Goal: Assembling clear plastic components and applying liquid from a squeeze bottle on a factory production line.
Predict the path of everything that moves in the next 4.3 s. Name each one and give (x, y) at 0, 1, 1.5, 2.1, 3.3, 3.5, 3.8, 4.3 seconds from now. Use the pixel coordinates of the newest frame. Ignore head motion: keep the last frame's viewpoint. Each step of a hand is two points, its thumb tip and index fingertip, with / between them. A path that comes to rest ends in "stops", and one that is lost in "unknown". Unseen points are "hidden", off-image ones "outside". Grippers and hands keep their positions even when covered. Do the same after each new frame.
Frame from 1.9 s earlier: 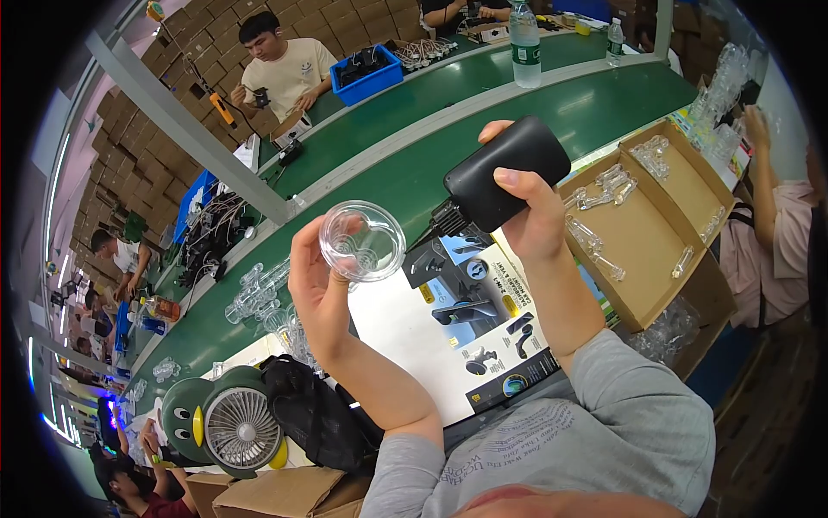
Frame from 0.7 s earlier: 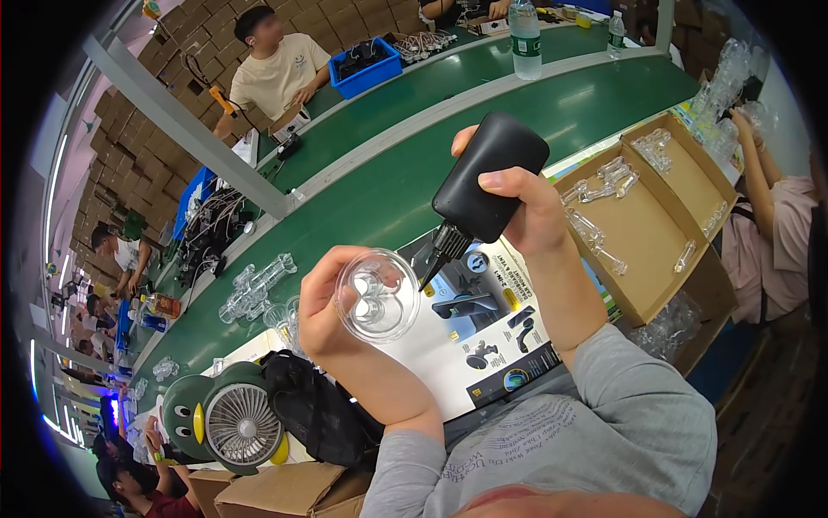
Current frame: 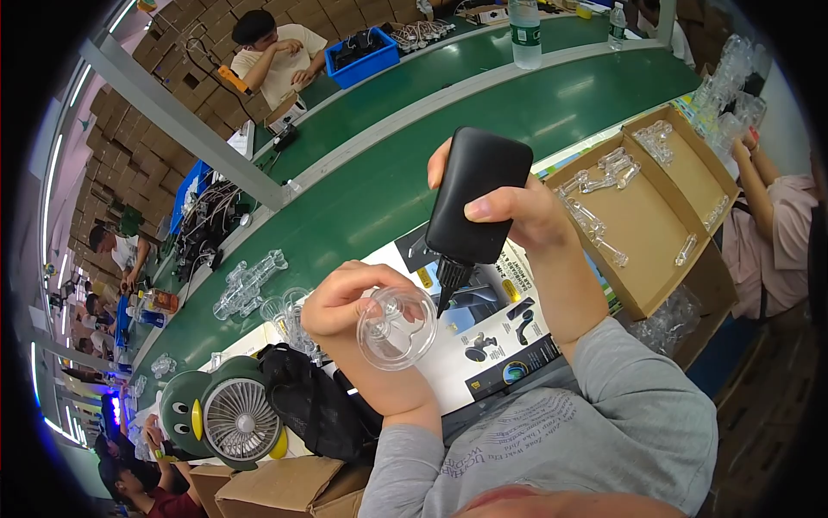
black squeeze bottle: (477, 199) (495, 192) (512, 184) (516, 183) (526, 138) (532, 115) (539, 111) hidden
clear plastic tube assembly with round base: (393, 324) (418, 336) (445, 332) (460, 331) (431, 287) (342, 239) (320, 222) (296, 239)
left hand: (374, 308)/(409, 295) (409, 319)/(443, 311) (443, 315)/(467, 304) (460, 315)/(466, 316) (413, 261)/(449, 248) (302, 217)/(335, 187) (270, 217)/(292, 185) (259, 245)/(257, 217)
right hand: (482, 214)/(443, 177) (503, 206)/(458, 170) (523, 202)/(478, 165) (527, 199)/(477, 163) (541, 113)/(512, 89) (545, 100)/(520, 84) (547, 102)/(519, 86) unknown

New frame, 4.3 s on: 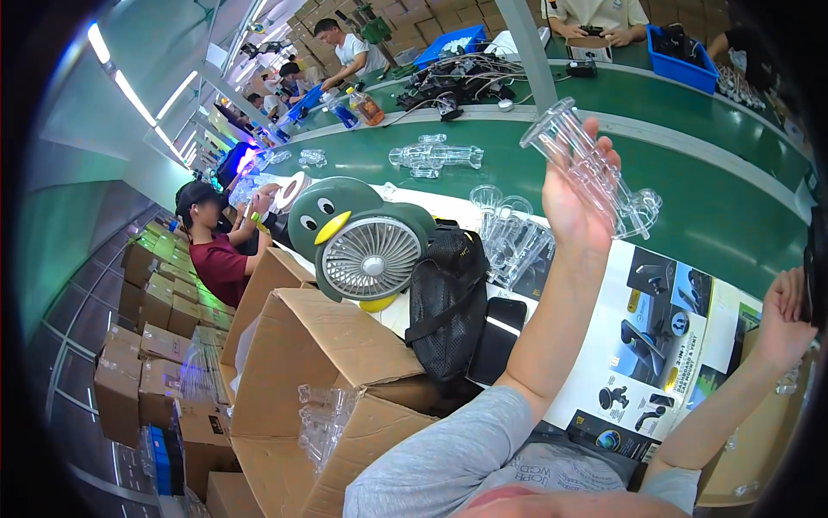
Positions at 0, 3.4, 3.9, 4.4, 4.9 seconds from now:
black squeeze bottle: hidden hidden (775, 238) (675, 268) (637, 281)
clear plastic tube assembly with round base: (589, 172) (569, 173) (499, 173) (515, 169) (529, 173)
left hand: (549, 143)/(568, 119) (514, 146)/(542, 120) (464, 141)/(481, 114) (481, 135)/(499, 102) (494, 134)/(514, 104)

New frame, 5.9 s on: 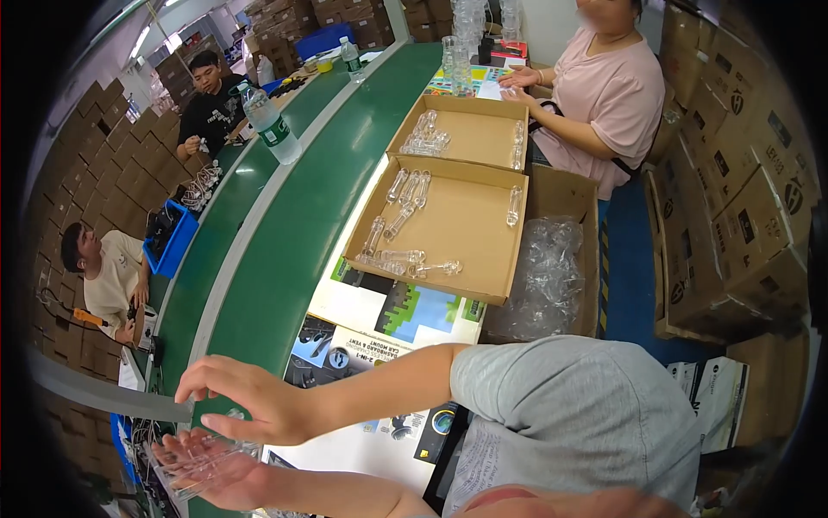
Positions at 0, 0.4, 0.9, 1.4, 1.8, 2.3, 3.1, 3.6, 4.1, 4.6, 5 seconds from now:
clear plastic tube assembly with round base: (204, 464) (207, 456) (214, 458) (213, 461) (212, 462) (214, 460) (212, 458) (209, 454) (208, 430) (197, 407) (204, 389)
left hand: (180, 482)/(158, 444) (180, 469)/(165, 433) (182, 467)/(168, 431) (182, 468)/(168, 430) (177, 468)/(165, 437) (185, 469)/(172, 434) (184, 466)/(170, 430) (178, 465)/(165, 427) (181, 457)/(161, 425) (200, 438)/(191, 405) (217, 434)/(199, 389)
right hand: (215, 427)/(189, 401) (244, 468)/(194, 424) (248, 473)/(209, 443) (248, 475)/(208, 446) (245, 477)/(206, 447) (247, 474)/(209, 445) (250, 478)/(207, 448) (242, 468)/(204, 436) (243, 447)/(207, 412) (236, 441)/(202, 394) (232, 424)/(199, 367)

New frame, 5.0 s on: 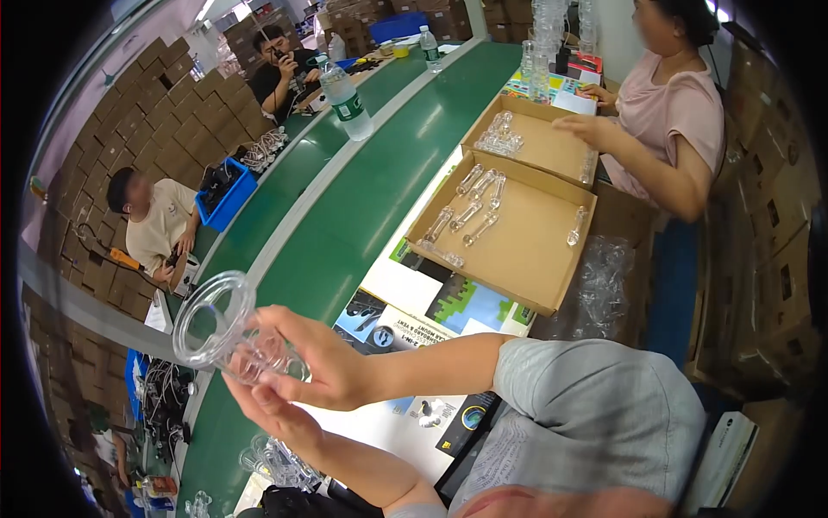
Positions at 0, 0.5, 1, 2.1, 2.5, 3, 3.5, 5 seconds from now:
clear plastic tube assembly with round base: (246, 344) (243, 336) (221, 360) (240, 328) (242, 328) (246, 327) (243, 329) (249, 340)
left hand: (251, 392)/(237, 345) (262, 380)/(247, 336) (222, 405)/(217, 368) (289, 383)/(238, 330) (293, 385)/(238, 336) (290, 388)/(243, 334) (285, 391)/(239, 331) (293, 375)/(247, 335)
right hand: (269, 384)/(246, 322) (269, 375)/(243, 301) (275, 434)/(229, 385) (292, 361)/(261, 307) (298, 363)/(262, 312) (303, 366)/(263, 311) (299, 365)/(261, 308) (313, 348)/(276, 306)

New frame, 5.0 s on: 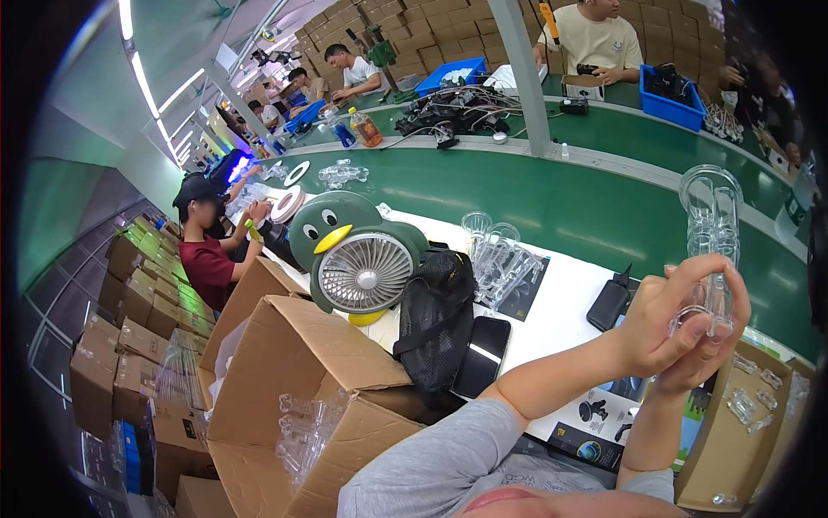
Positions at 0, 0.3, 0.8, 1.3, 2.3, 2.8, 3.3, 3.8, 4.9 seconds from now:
clear plastic tube assembly with round base: (709, 253) (707, 250) (708, 249) (708, 247) (708, 248) (715, 250) (714, 257) (714, 258) (723, 265)
left hand: (712, 326)/(718, 254) (712, 329)/(716, 238) (711, 327)/(719, 239) (706, 325)/(717, 241) (707, 325)/(719, 239) (709, 330)/(725, 250) (702, 337)/(725, 269) (700, 344)/(723, 271) (698, 345)/(723, 292)
right hand: (725, 334)/(724, 264) (725, 334)/(724, 268) (728, 330)/(726, 267) (721, 330)/(726, 267) (721, 329)/(730, 268) (727, 333)/(736, 276) (716, 343)/(732, 285) (715, 344)/(733, 288) (712, 326)/(723, 303)

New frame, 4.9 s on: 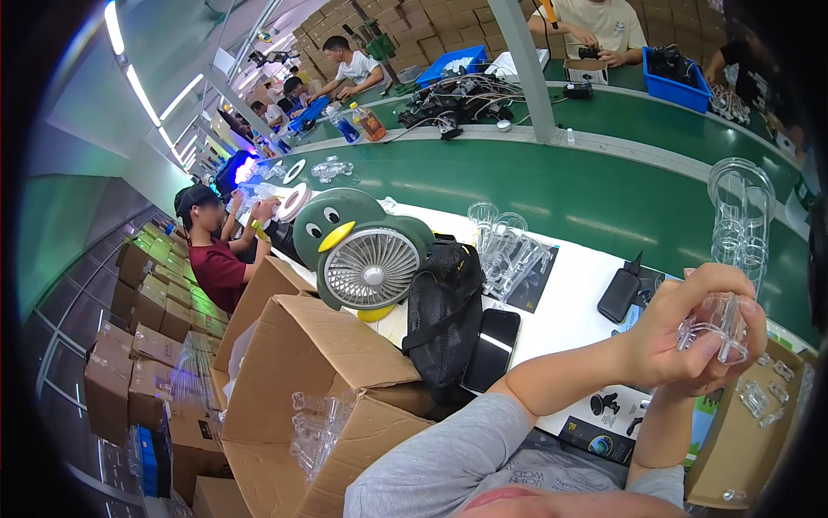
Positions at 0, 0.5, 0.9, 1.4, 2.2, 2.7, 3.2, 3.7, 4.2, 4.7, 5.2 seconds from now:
clear plastic tube assembly with round base: (736, 256) (726, 253) (727, 254) (722, 251) (725, 250) (726, 249) (725, 250) (725, 249) (730, 248) (727, 250) (718, 245)

